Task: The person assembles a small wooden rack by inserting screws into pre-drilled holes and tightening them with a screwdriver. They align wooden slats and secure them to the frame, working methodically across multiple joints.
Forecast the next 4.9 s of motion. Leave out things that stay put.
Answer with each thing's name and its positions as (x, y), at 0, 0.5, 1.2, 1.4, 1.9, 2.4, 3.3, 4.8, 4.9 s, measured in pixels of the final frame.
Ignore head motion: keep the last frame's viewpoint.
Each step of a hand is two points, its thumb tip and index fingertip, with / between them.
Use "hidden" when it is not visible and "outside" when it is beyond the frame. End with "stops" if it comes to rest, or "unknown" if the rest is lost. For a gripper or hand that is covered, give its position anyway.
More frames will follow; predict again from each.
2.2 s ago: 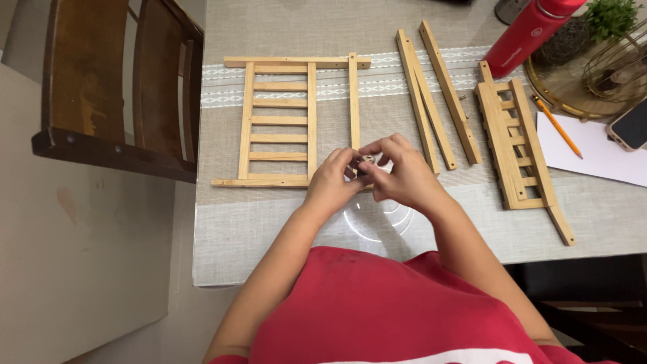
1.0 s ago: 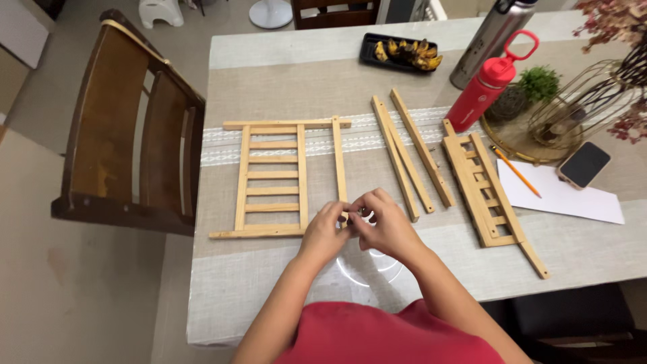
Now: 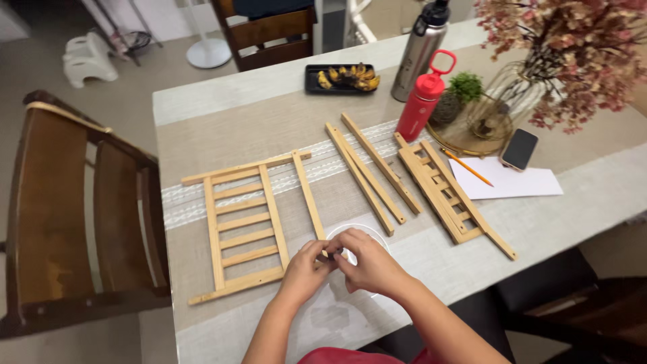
stubby black screwdriver: (333, 254) (336, 237) (331, 244) (331, 246) (329, 245) (333, 242) stops
left hand: (334, 262)/(332, 246) (339, 249)/(332, 237) (336, 254)/(333, 234) (337, 253)/(327, 239) (339, 255)/(328, 240) (344, 253)/(330, 236) (339, 253)/(335, 239) (314, 263)/(311, 254) (317, 268)/(312, 257)
right hand: (337, 260)/(332, 250) (330, 242)/(333, 231) (331, 244)/(333, 237) (327, 240)/(333, 232) (335, 250)/(322, 243) (336, 239)/(342, 238) (334, 238)/(342, 234) (337, 253)/(332, 247) (338, 251)/(333, 242)

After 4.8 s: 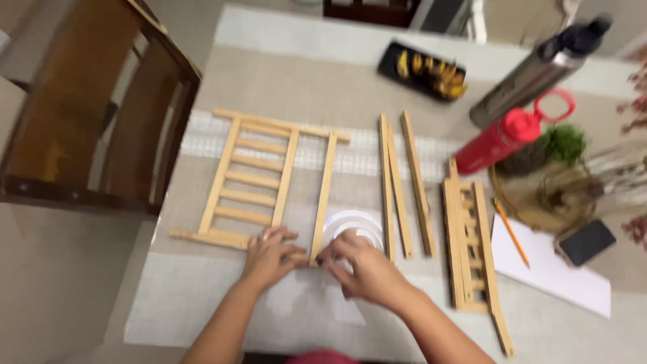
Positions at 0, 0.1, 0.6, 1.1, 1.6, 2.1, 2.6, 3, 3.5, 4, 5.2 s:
stubby black screwdriver: (325, 259) (327, 256) (319, 254) (318, 247) (324, 249) (309, 251) (312, 235) (309, 242) (308, 243) (309, 240) (311, 245)
left hand: (306, 259)/(305, 249) (306, 266)/(305, 252) (311, 263)/(307, 256) (306, 260)/(307, 251) (305, 257)/(308, 248) (303, 255)/(308, 231) (321, 247)/(316, 231) (320, 248)/(315, 233) (320, 247)/(316, 229) (316, 248)/(314, 230) (319, 259)/(313, 229)
right hand: (326, 267)/(322, 258) (327, 265)/(325, 254) (320, 255)/(323, 246) (322, 248)/(322, 233) (310, 247)/(319, 240) (318, 250)/(309, 240) (311, 244)/(315, 237) (307, 248)/(305, 238) (302, 249)/(301, 234) (308, 243)/(310, 232) (311, 243)/(311, 232)

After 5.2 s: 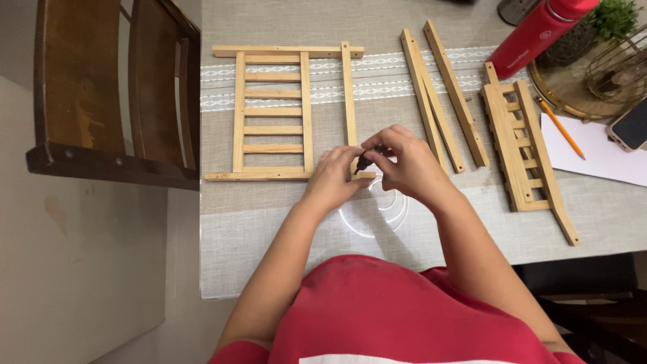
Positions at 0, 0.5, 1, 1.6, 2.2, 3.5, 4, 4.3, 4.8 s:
left hand: (366, 184)/(359, 154) (359, 184)/(352, 161) (361, 184)/(353, 160) (366, 164)/(355, 151) (368, 167)/(363, 151) (365, 167)/(361, 148) (364, 167)/(360, 149) (365, 170)/(360, 150) (369, 171)/(363, 152)
right hand: (367, 156)/(365, 147) (358, 157)/(360, 142) (361, 153)/(363, 146) (356, 166)/(368, 147) (361, 157)/(370, 147) (364, 159)/(368, 139) (361, 159)/(367, 140) (370, 165)/(362, 150) (372, 161)/(358, 141)

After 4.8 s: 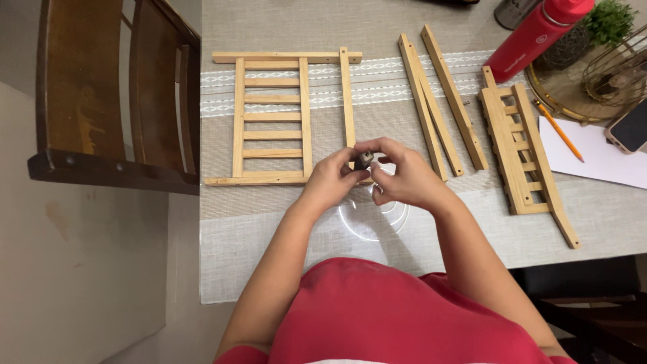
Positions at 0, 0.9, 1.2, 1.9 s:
right hand: (370, 166)/(356, 145) (373, 163)/(364, 146) (367, 163)/(370, 144) (365, 161)/(362, 142)

